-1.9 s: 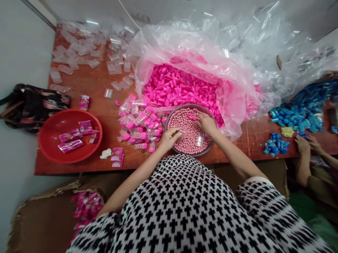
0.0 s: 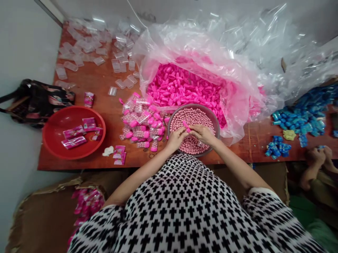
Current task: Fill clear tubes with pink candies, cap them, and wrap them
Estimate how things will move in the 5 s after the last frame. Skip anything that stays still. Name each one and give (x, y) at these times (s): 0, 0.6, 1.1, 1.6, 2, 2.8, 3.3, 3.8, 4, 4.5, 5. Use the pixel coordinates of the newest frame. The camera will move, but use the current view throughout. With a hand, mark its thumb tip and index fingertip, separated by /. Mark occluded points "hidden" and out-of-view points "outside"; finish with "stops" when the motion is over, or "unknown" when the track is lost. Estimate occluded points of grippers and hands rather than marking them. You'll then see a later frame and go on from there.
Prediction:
clear plastic tube: (184, 131) (183, 130) (180, 128) (165, 122) hidden hidden hidden hidden hidden hidden hidden
pink tube cap: (186, 126) (185, 125) (183, 124) (168, 120) hidden hidden hidden hidden hidden hidden hidden
clear plastic tube: (211, 131) (211, 131) (211, 131) (210, 130) (194, 129) (180, 127) (187, 127) (180, 125) (181, 124) (182, 122) (191, 111)
pink tube cap: hidden hidden hidden hidden hidden hidden hidden hidden hidden (220, 92) (198, 114)
left hand: (187, 133)/(190, 131) (186, 128)/(185, 128) (185, 126)/(183, 127) (168, 124)/(168, 117) (192, 131)/(193, 127) (180, 128)/(181, 122) (186, 128)/(187, 124) (181, 126)/(182, 122) (182, 125)/(182, 122) (184, 124)/(185, 121) (190, 114)/(192, 109)
right hand: (189, 132)/(185, 129) (183, 138)/(184, 120) (180, 135)/(182, 120) (211, 133)/(208, 129) (198, 127)/(198, 126) (187, 127)/(187, 124) (190, 129)/(187, 125) (193, 127)/(191, 125) (210, 102)/(208, 102) (216, 95)/(219, 91) (200, 117)/(197, 111)

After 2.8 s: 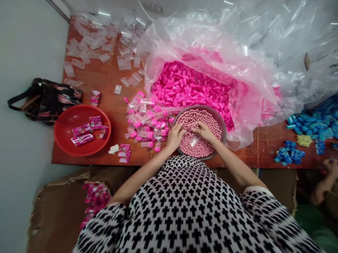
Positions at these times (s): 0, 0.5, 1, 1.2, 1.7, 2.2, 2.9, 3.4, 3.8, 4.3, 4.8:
clear plastic tube: (185, 131) (193, 132) (185, 130) (187, 127) (188, 125) (198, 116) (194, 131) (193, 131) (194, 134) (194, 136) (155, 119)
pink tube cap: hidden hidden hidden hidden (229, 93) (204, 118) (199, 126) (197, 128) (200, 131) (199, 133) (160, 111)
left hand: (185, 130)/(186, 124) (191, 132)/(193, 127) (186, 130)/(187, 125) (187, 129)/(187, 125) (189, 127)/(190, 124) (196, 118)/(198, 112) (194, 129)/(196, 125) (194, 130)/(196, 125) (195, 132)/(197, 129) (193, 133)/(196, 129) (156, 117)/(155, 111)
right hand: (191, 130)/(192, 126) (195, 134)/(192, 129) (198, 130)/(197, 127) (218, 103)/(216, 104) (225, 96)/(228, 91) (207, 122)/(204, 115) (200, 131)/(196, 123) (199, 133)/(196, 124) (208, 132)/(200, 128) (199, 131)/(195, 131) (200, 132)/(198, 129)

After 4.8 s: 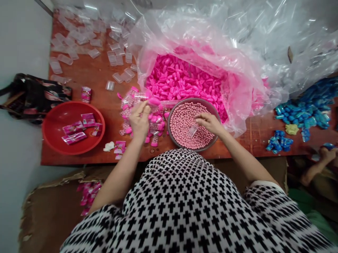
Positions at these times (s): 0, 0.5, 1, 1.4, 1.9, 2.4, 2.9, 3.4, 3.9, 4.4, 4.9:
clear plastic tube: (193, 130) (191, 130) (187, 129) (186, 128) (184, 126) (183, 124) (189, 121) (188, 127) (184, 121) (183, 118) (189, 120)
pink tube cap: hidden hidden hidden hidden hidden hidden hidden hidden hidden (221, 85) (194, 116)
left hand: (150, 107)/(149, 102) (191, 131)/(192, 126) (185, 124)/(187, 124) (198, 141)/(192, 141) (196, 129)/(192, 128) (184, 126)/(184, 120) (189, 123)/(190, 119) (190, 125)/(192, 125) (185, 118)/(188, 115) (184, 111)/(188, 111) (191, 120)/(193, 117)
right hand: (195, 121)/(192, 119) (193, 132)/(190, 129) (192, 130)/(188, 128) (188, 148)/(186, 146) (202, 119)/(199, 119) (188, 124)/(187, 120) (194, 124)/(190, 119) (193, 129)/(192, 126) (204, 102)/(206, 101) (219, 85)/(220, 82) (196, 118)/(190, 112)

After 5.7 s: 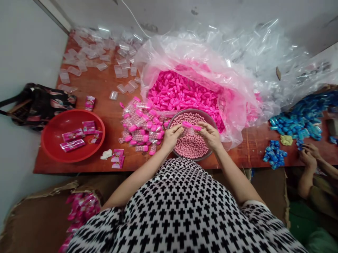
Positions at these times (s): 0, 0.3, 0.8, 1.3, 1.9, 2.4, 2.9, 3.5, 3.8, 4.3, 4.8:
clear plastic tube: (183, 128) (188, 137) (183, 139) (153, 130) hidden hidden hidden hidden hidden hidden hidden
pink tube cap: (187, 125) (192, 135) (186, 135) (156, 128) hidden hidden hidden hidden hidden hidden hidden
clear plastic tube: (191, 132) (191, 132) (191, 132) (191, 131) (184, 131) (187, 132) (187, 132) (186, 129) (185, 128) (188, 125) (188, 131)
pink tube cap: hidden hidden hidden hidden hidden hidden hidden hidden (211, 109) (195, 124) (197, 127)
left hand: (183, 128)/(183, 124) (188, 137)/(190, 135) (182, 138)/(184, 135) (157, 131)/(157, 126) (176, 136)/(176, 129) (186, 133)/(188, 130) (187, 131)/(188, 129) (187, 131)/(188, 128) (186, 127)/(187, 125) (190, 125)/(191, 123) (188, 133)/(190, 130)
right hand: (201, 128)/(198, 122) (194, 135)/(189, 136) (191, 132)/(183, 138) (192, 131)/(194, 130) (184, 134)/(184, 131) (190, 137)/(187, 130) (189, 137)/(186, 128) (197, 130)/(195, 128) (211, 113)/(209, 111) (193, 127)/(192, 121) (196, 133)/(195, 124)

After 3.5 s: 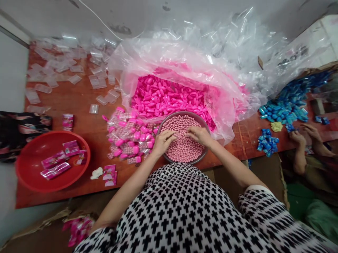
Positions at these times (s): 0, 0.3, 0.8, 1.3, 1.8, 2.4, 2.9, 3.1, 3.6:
clear plastic tube: (176, 135) (175, 134) (178, 130) (178, 139) (177, 148) (171, 142) (175, 148) stops
pink tube cap: hidden (200, 109) (185, 128) (186, 133) (181, 147) (176, 139) (179, 145) stops
left hand: (177, 137)/(178, 133) (176, 134)/(177, 130) (179, 132)/(181, 128) (177, 140)/(179, 136) (179, 148)/(182, 144) (173, 142)/(175, 135) (175, 147)/(178, 143) (176, 145)/(179, 142) (176, 144)/(179, 140)
right hand: (188, 134)/(186, 132) (201, 113)/(198, 111) (183, 132)/(181, 125) (185, 140)/(184, 130) (180, 152)/(185, 149) (190, 146)/(185, 137) (179, 145)/(177, 144) (180, 141)/(177, 141) (178, 139)/(175, 142)

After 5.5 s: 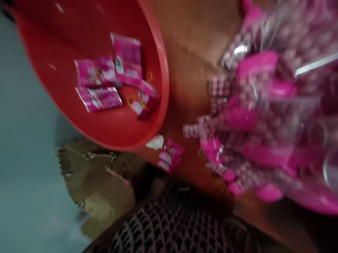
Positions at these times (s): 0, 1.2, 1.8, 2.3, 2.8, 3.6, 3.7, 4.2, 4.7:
pink printed wrapper: (173, 150) (173, 150) (173, 150) (173, 150) (179, 151) (187, 207) (190, 206) (193, 208) (177, 199)
crumpled white tissue: (155, 143) (155, 143) (159, 147) (160, 133) (154, 141) (153, 152) stops

